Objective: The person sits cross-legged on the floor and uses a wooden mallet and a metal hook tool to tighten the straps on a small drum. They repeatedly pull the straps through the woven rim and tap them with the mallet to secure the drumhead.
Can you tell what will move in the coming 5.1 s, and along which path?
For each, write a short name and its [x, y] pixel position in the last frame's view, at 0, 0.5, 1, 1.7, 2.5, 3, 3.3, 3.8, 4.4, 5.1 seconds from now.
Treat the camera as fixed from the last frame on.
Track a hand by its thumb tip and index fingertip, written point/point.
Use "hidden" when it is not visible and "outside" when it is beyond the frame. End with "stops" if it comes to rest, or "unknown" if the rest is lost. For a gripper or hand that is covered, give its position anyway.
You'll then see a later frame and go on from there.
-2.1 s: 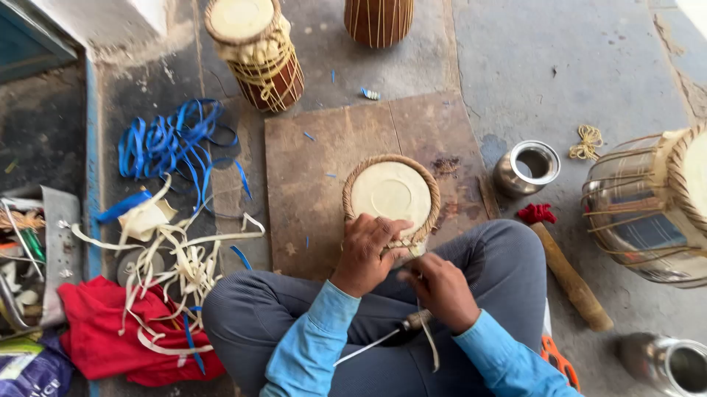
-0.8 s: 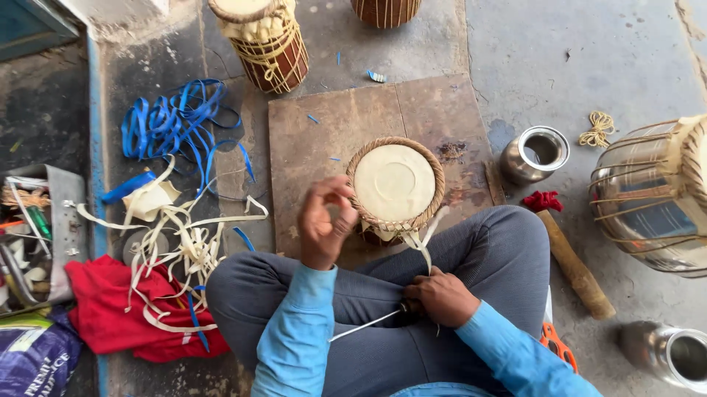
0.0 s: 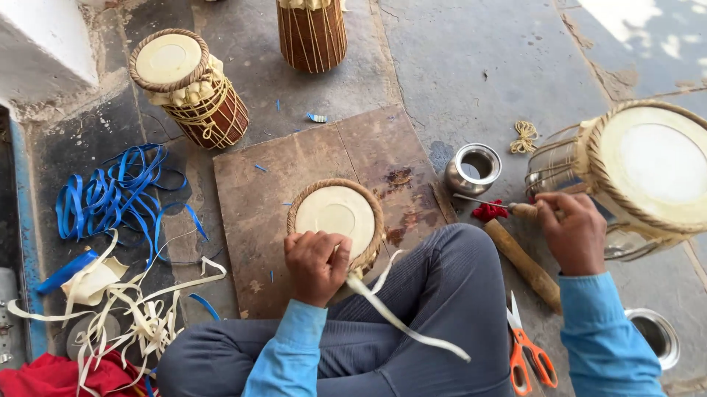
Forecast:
small drum with braided rim: [336, 224] [335, 221] [335, 214] [343, 206] [329, 204] [347, 209] stops
metal awl with wooden handle: [511, 207] [510, 152] [475, 164] [390, 164] [357, 173] [331, 181] [336, 192] [342, 192] [355, 206] [355, 206]
cream rawhide lacing strap: [384, 273] [384, 273] [384, 273] [384, 273] [384, 273] [384, 273] [368, 280] [356, 294] [362, 285] [352, 317]
left hand: [349, 239]/[343, 243] [338, 248]/[339, 241] [331, 239]/[336, 223] [341, 234]/[346, 217] [337, 225]/[338, 216] [319, 249]/[322, 251] [370, 275]/[358, 283] [356, 264]/[346, 275] [374, 304]/[369, 307] [385, 309]/[383, 287]
right hand: [540, 202]/[544, 193] [522, 153]/[539, 137] [443, 167]/[453, 146] [407, 178]/[413, 151] [302, 144]/[301, 158] [387, 130]/[360, 132] [340, 215]/[347, 208] [343, 210]/[344, 210] [371, 321]/[371, 303] [392, 319]/[390, 313]

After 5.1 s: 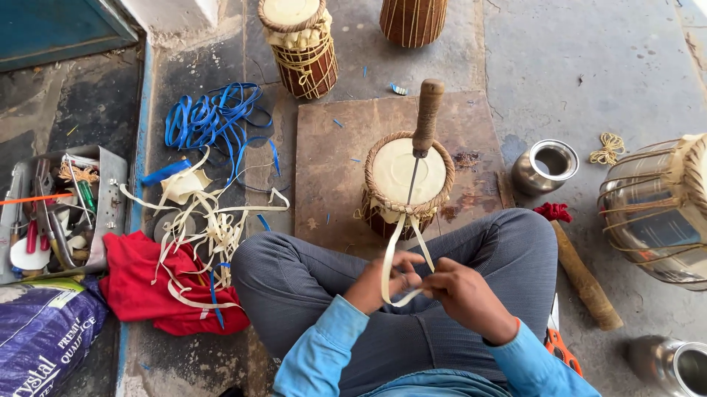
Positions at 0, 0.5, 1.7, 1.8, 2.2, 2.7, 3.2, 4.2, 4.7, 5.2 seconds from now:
metal awl with wooden handle: [420, 152] [420, 152] [420, 152] [420, 152] [420, 152] [420, 152] [420, 152] [420, 152] [398, 124] [465, 174]
cream rawhide lacing strap: [388, 276] [401, 270] [380, 266] [381, 264] [385, 265] [386, 264] [392, 264] [387, 262] [395, 251] [395, 251]
left hand: [418, 280]/[420, 263] [421, 280]/[418, 274] [383, 248]/[383, 247] [384, 243]/[384, 241] [392, 240]/[391, 237] [393, 238]/[389, 237] [394, 239]/[390, 235] [392, 237]/[391, 231] [404, 223]/[417, 206] [392, 218]/[404, 198]
right hand: [423, 290]/[423, 285] [426, 279]/[431, 278] [458, 235]/[465, 238] [454, 237]/[461, 238] [451, 237]/[458, 238] [449, 238]/[455, 239] [449, 237]/[454, 238] [445, 158]/[456, 132] [392, 131]/[407, 106] [481, 190]/[461, 180]

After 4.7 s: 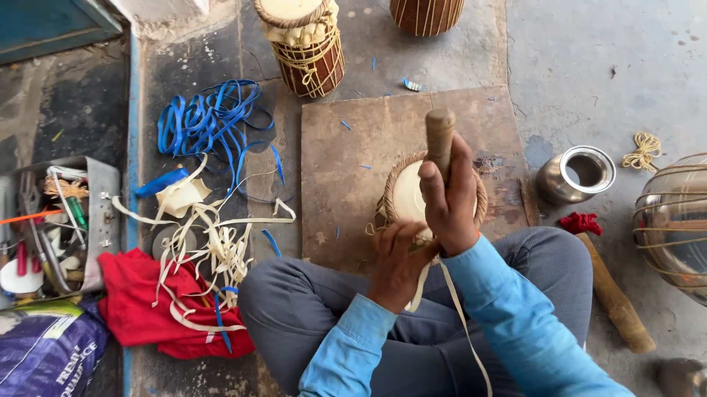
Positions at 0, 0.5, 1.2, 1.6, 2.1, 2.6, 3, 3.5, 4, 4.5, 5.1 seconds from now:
small drum with braided rim: [420, 198] [426, 202] [435, 204] [432, 198] [438, 188] [435, 181] [433, 189] [443, 187] [441, 179] [450, 193] [440, 193]
metal awl with wooden handle: [437, 160] [515, 217] [474, 319] stops
cream rawhide lacing strap: [419, 289] [419, 289] [419, 289] [429, 269] [447, 251] [447, 216] [452, 226] [461, 185] [466, 133] [473, 119] [520, 161]
left hand: [429, 252]/[447, 236] [416, 246]/[432, 227] [425, 250]/[424, 226] [422, 244]/[426, 227] [431, 218]/[438, 204] [439, 193]/[439, 184] [436, 215]/[439, 205] [454, 171]/[453, 150] [457, 169]/[454, 159] [461, 188]/[459, 173] [458, 184]/[445, 169]
right hand: [426, 163]/[442, 130] [531, 234]/[505, 218] [451, 250]/[452, 226] [437, 213]/[443, 213] [453, 220]/[451, 212] [459, 162]/[463, 160] [456, 199]/[448, 163] [464, 158]/[459, 145] [476, 92]/[469, 93] [458, 164]/[451, 145] [463, 151]/[459, 151]

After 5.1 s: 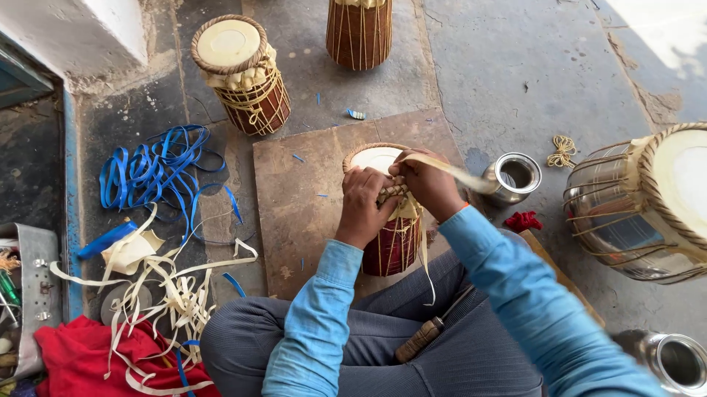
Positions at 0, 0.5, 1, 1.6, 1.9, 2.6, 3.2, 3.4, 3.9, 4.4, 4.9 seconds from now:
small drum with braided rim: [387, 207] [383, 208] [374, 222] [376, 212] [380, 224] [369, 216] [369, 219] [353, 215] [376, 217] [378, 229] [376, 227]
metal awl with wooden handle: [437, 322] [437, 322] [461, 324] [546, 158] [552, 153] [459, 200] [385, 188] [368, 215] stops
cream rawhide lacing strap: [451, 170] [403, 163] [397, 184] [441, 223] [426, 209] [393, 179] [378, 193] [412, 157] [411, 172] [411, 190] [411, 190]
left hand: [400, 197]/[387, 185] [373, 224]/[366, 205] [374, 265]/[370, 250] [391, 240]/[380, 241] [390, 248]/[373, 254] [381, 224]/[372, 221] [380, 225]/[372, 225] [378, 226]/[373, 221] [364, 240]/[364, 224] [398, 277]/[377, 251] [376, 273]/[376, 253]
right hand: [401, 167]/[397, 167] [416, 293]/[418, 292] [483, 340]/[467, 316] [541, 156]/[565, 144] [543, 157]/[555, 152] [486, 137]/[475, 155] [369, 135]/[360, 129] [340, 173]/[341, 168] [391, 158]/[381, 143] [388, 244]/[389, 236] [389, 245]/[390, 238]

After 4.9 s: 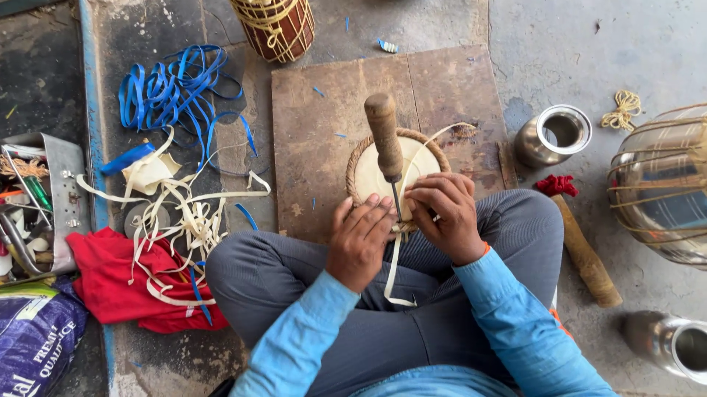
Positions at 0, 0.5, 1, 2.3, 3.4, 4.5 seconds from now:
metal awl with wooden handle: [391, 169] [384, 145] [407, 145] [395, 158] stops
left hand: [392, 229]/[394, 209] [390, 226]/[394, 212] [388, 219]/[395, 207] [384, 248]/[390, 251] [388, 253]/[388, 254] [399, 237]/[399, 237]
right hand: [409, 202]/[411, 195] [375, 153]/[405, 101] [393, 118]/[383, 78] [400, 293]/[388, 296] [438, 244]/[443, 228] [417, 259]/[417, 251]

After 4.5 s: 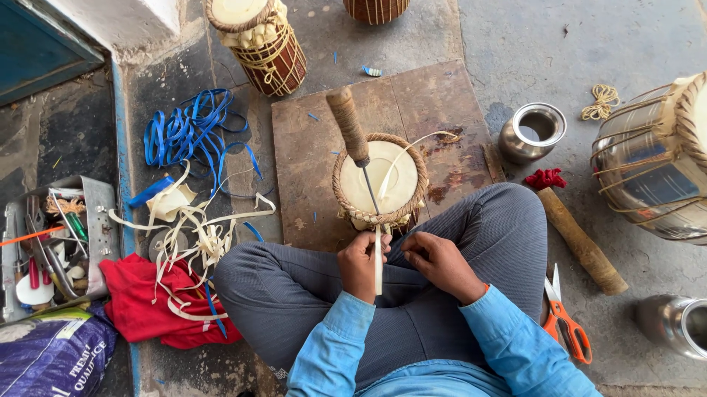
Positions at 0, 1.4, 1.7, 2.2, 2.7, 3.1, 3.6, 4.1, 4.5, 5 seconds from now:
metal awl with wooden handle: [360, 158] [462, 239] [411, 275] [400, 277] stops
cream rawhide lacing strap: [379, 270] [394, 248] [394, 248] [394, 248] [398, 153] [432, 201] [432, 161] [452, 248] [463, 231] [469, 165]
left hand: [385, 237]/[386, 237] [384, 225]/[371, 205] [385, 227]/[373, 204] [386, 222]/[377, 202] [385, 223]/[376, 205] [382, 223]/[376, 203] [397, 224]/[380, 209] [392, 223]/[379, 211] [392, 222]/[376, 209] [407, 213]/[396, 206]
right hand: [405, 257]/[404, 250] [430, 259]/[415, 246] [389, 303]/[373, 296] [390, 212]/[392, 190] [400, 120]/[415, 117] [382, 207]/[383, 198] [397, 217]/[402, 202] [392, 224]/[392, 210] [388, 205]/[389, 198] [415, 185]/[418, 182]

